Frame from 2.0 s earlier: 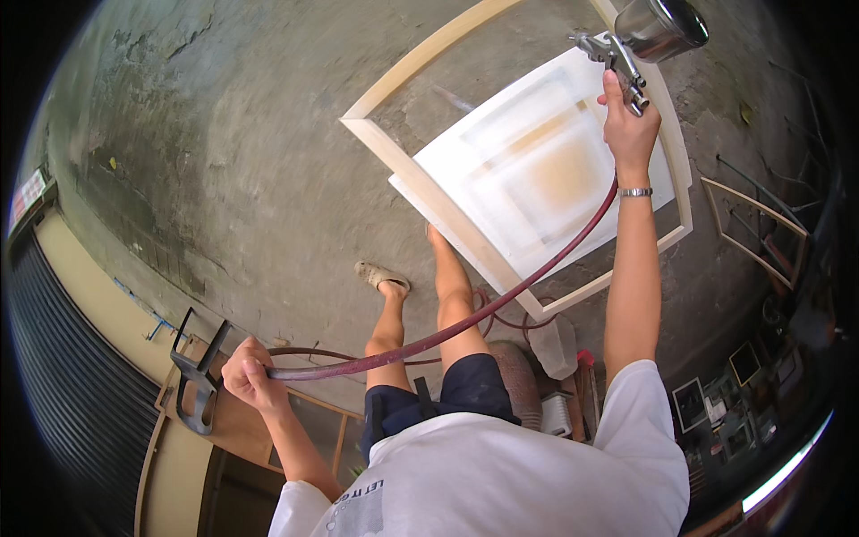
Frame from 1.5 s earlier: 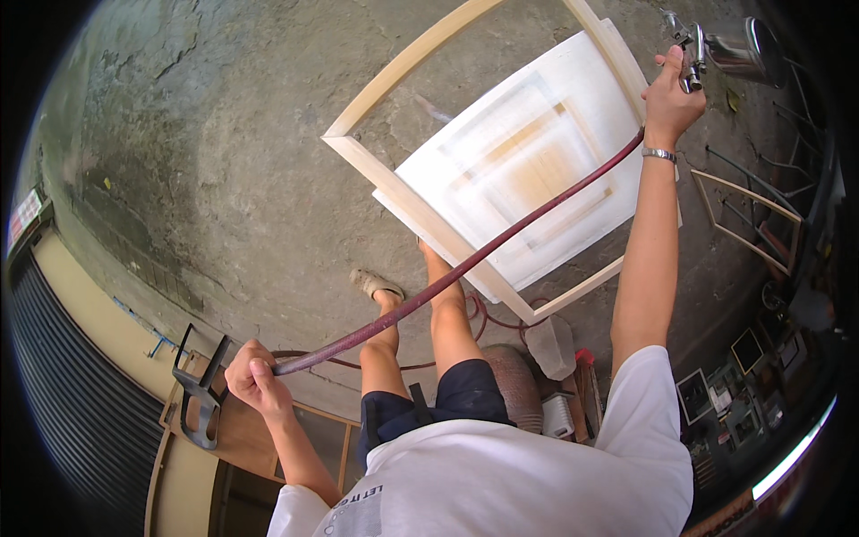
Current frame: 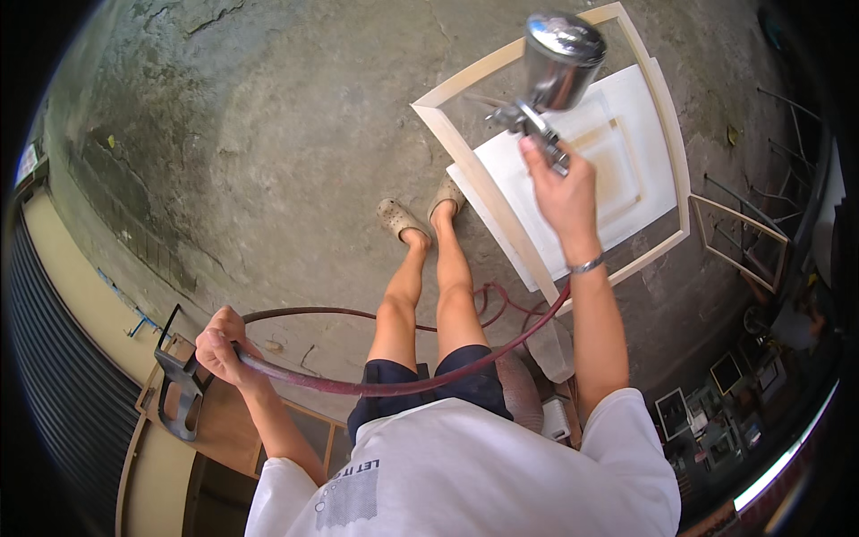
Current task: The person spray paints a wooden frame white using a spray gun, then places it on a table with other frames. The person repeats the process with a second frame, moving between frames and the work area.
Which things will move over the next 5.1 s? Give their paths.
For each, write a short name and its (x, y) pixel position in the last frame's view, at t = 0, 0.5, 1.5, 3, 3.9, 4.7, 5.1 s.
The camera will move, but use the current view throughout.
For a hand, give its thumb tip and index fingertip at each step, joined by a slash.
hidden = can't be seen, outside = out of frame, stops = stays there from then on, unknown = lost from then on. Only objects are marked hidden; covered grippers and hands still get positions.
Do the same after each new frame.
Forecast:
metal spray gun with paint cup: (544, 97) (658, 43) (576, 92) (561, 160) (553, 404) (458, 521) (448, 519)
red air hose: (389, 389) (463, 314) (426, 368) (370, 335) (327, 315) (398, 340) (393, 493)
left hand: (209, 331)/(239, 347) (247, 284)/(273, 311) (228, 307)/(258, 332) (299, 256)/(284, 277) (300, 263)/(301, 253) (348, 302)/(346, 279) (277, 287)/(271, 270)
right hand: (527, 142)/(534, 152) (636, 57)/(635, 76) (558, 131)/(556, 142) (550, 198)/(546, 202) (508, 413)/(506, 393) (432, 513)/(433, 503) (417, 512)/(421, 504)

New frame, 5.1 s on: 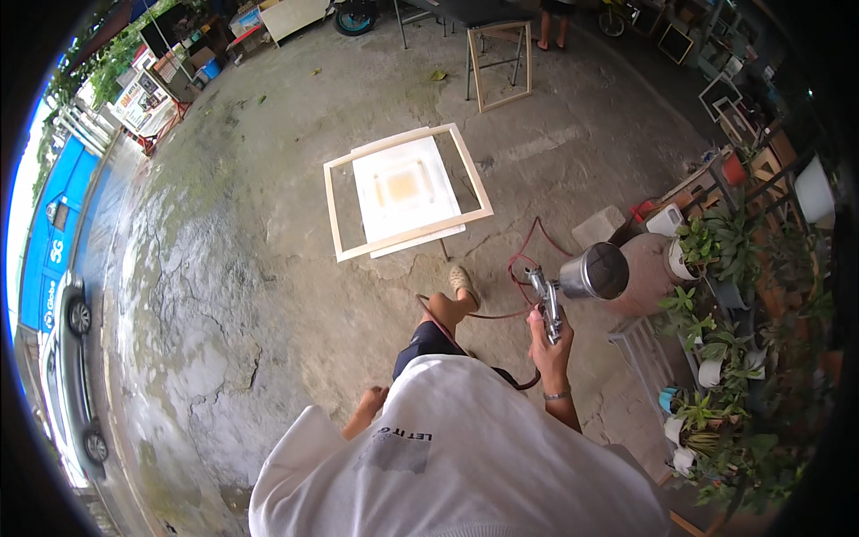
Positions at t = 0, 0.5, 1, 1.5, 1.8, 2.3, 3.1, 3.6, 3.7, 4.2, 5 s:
metal spray gun with paint cup: (566, 285) (579, 296) (591, 338) (482, 308) (360, 319) (290, 332) (379, 106) (540, 116) (528, 140) (425, 221) (499, 232)
red air hose: (472, 317) (469, 346) (453, 334) (425, 395) (348, 420) (299, 427) (431, 338) (404, 354) (397, 360) (330, 365) (349, 342)
left hand: (388, 388)/(383, 392) (390, 374)/(388, 380) (396, 345)/(391, 347) (340, 390)/(344, 393) (320, 456)/(327, 458) (321, 415)/(330, 422) (359, 356)/(364, 378) (297, 355)/(310, 379) (285, 349)/(297, 376) (232, 322)/(238, 348) (291, 289)/(279, 304)
right hand: (533, 312)/(535, 310) (545, 323)/(548, 323) (550, 354)/(551, 353) (448, 336)/(452, 331) (340, 348)/(348, 343) (279, 364)/(289, 355) (354, 174)/(369, 171) (494, 150)/(502, 147) (488, 167)/(493, 176) (386, 239)/(402, 245) (466, 248)/(472, 263)

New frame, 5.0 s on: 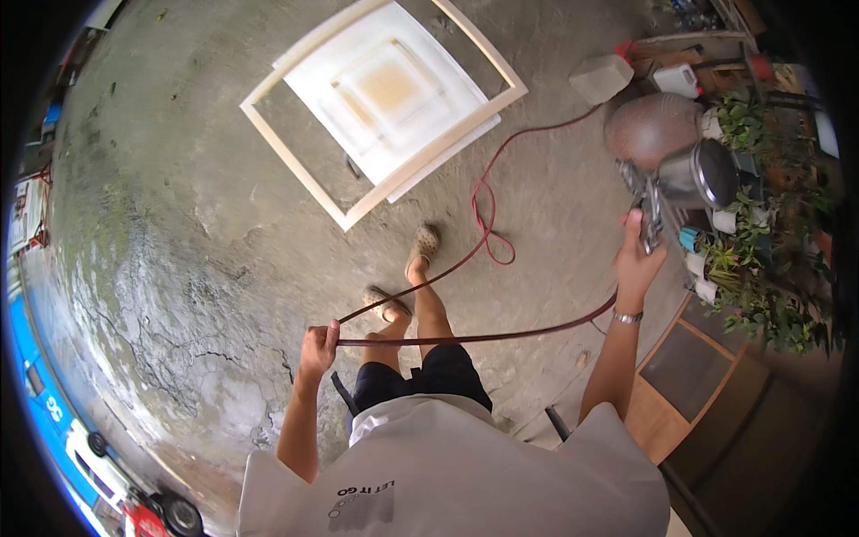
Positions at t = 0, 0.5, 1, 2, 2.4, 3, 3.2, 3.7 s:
metal spray gun with paint cup: (668, 188) (652, 90) (578, 119) (411, 237) (399, 240) (551, 129) (582, 107) (538, 114)
red air hose: (456, 340) (503, 259) (467, 286) (346, 364) (352, 366) (432, 294) (450, 270) (437, 302)
left hand: (334, 320)/(327, 345) (404, 269)/(388, 291) (369, 279)/(354, 305) (277, 307)/(274, 328) (283, 305)/(278, 328) (329, 275)/(319, 301) (352, 265)/(338, 291) (329, 268)/(321, 295)
right hand: (632, 210)/(624, 217) (631, 104)/(628, 118) (563, 137)/(567, 149) (402, 272)/(414, 277) (398, 275)/(410, 278) (533, 149)/(536, 163) (565, 122)/(567, 135) (524, 140)/(531, 155)

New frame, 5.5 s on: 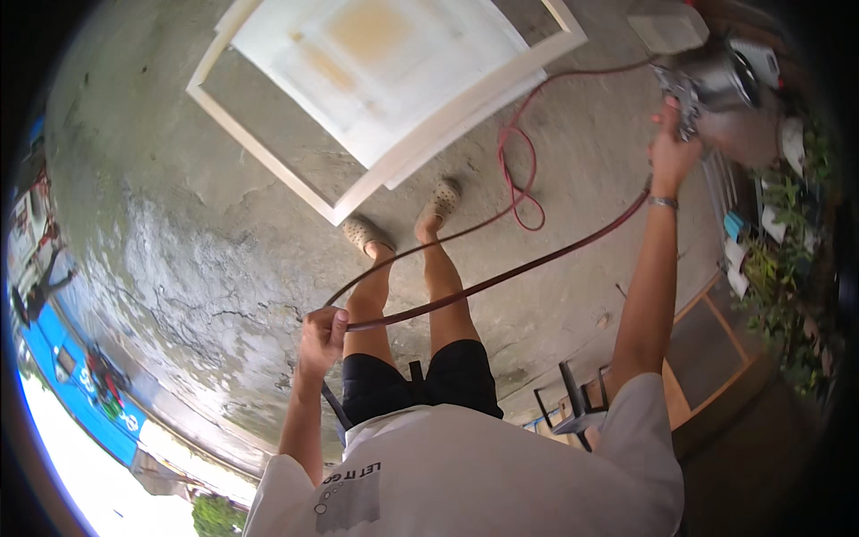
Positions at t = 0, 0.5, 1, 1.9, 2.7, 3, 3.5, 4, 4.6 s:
metal spray gun with paint cup: (701, 91) outside outside outside outside hidden outside (193, 76) outside
red air hose: (470, 291) (434, 271) (345, 301) (369, 293) (432, 207) (436, 183) (398, 284) (377, 329) (412, 272)
left hand: (343, 308)/(335, 329) (315, 348)/(318, 360) (242, 374)/(261, 392) (257, 378)/(276, 396) (303, 347)/(308, 378) (311, 343)/(317, 375) (265, 389)/(292, 408) (273, 413)/(299, 428) (280, 398)/(308, 416)
right hand: (666, 100)/(659, 113) outside (297, 28)/(324, 47) (273, 28)/(297, 35) outside outside outside/(349, 2) (195, 117)/(222, 117) outside

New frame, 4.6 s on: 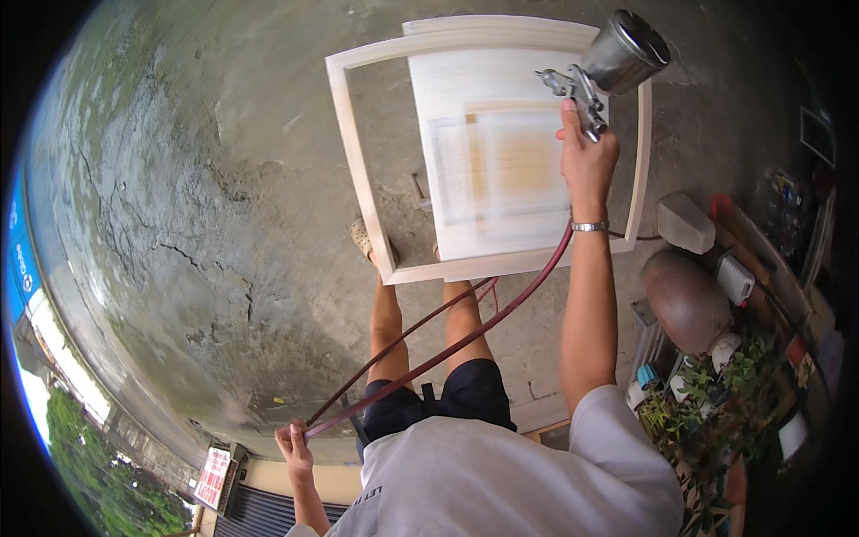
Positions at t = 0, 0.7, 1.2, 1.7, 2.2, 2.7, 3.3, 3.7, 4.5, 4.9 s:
metal spray gun with paint cup: (597, 78) (738, 119) (651, 67) (411, 45) (400, 219) (464, 509) (301, 518) (314, 483) (342, 346) (300, 272)
red air hose: (436, 358) (532, 331) (481, 355) (393, 372) (312, 381) (277, 360) (188, 321) (186, 304) (199, 178) (180, 114)
left hand: (286, 422)/(302, 440) (425, 427)/(401, 439) (340, 419)/(335, 435) (279, 423)/(293, 438) (202, 358)/(217, 377) (179, 283)/(185, 304) (104, 245)/(110, 263) (153, 212)/(144, 195) (216, 85)/(214, 63) (234, 38)/(229, 13)
right hand: (565, 106)/(564, 132) (709, 111)/(699, 125) (623, 85)/(618, 111) (387, 84)/(411, 107) (354, 281)/(366, 279) (406, 496)/(409, 476) (268, 494)/(270, 475) (290, 458)/(290, 442) (324, 323)/(312, 314) (268, 244)/(261, 241)

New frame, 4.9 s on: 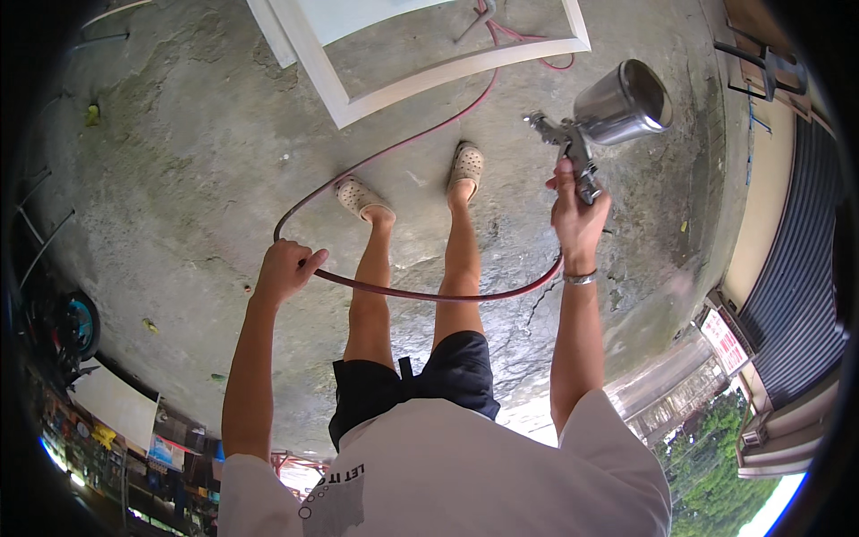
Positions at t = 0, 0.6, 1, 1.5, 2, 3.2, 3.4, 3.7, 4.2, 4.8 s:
metal spray gun with paint cup: (591, 128) (420, 187) (528, 129) (637, 103) (674, 86) (414, 167) (554, 132) (652, 102) (627, 102) (434, 98)
red air hose: (409, 295) (354, 328) (387, 306) (464, 265) (490, 257) (352, 326) (393, 301) (460, 257) (438, 289) (342, 321)
left hand: (326, 253)/(300, 270) (296, 258)/(270, 277) (316, 255)/(289, 271) (374, 237)/(341, 253) (390, 234)/(362, 253) (309, 268)/(281, 285) (327, 262)/(299, 279) (371, 245)/(343, 260) (352, 253)/(325, 274) (283, 283)/(265, 302)
right hand: (562, 161)/(555, 175) (400, 256)/(412, 245) (498, 174)/(507, 181) (614, 121)/(608, 133) (649, 98)/(640, 115) (420, 234)/(435, 223) (522, 159)/(527, 167) (625, 115)/(617, 131) (602, 122)/(592, 136) (404, 184)/(415, 165)

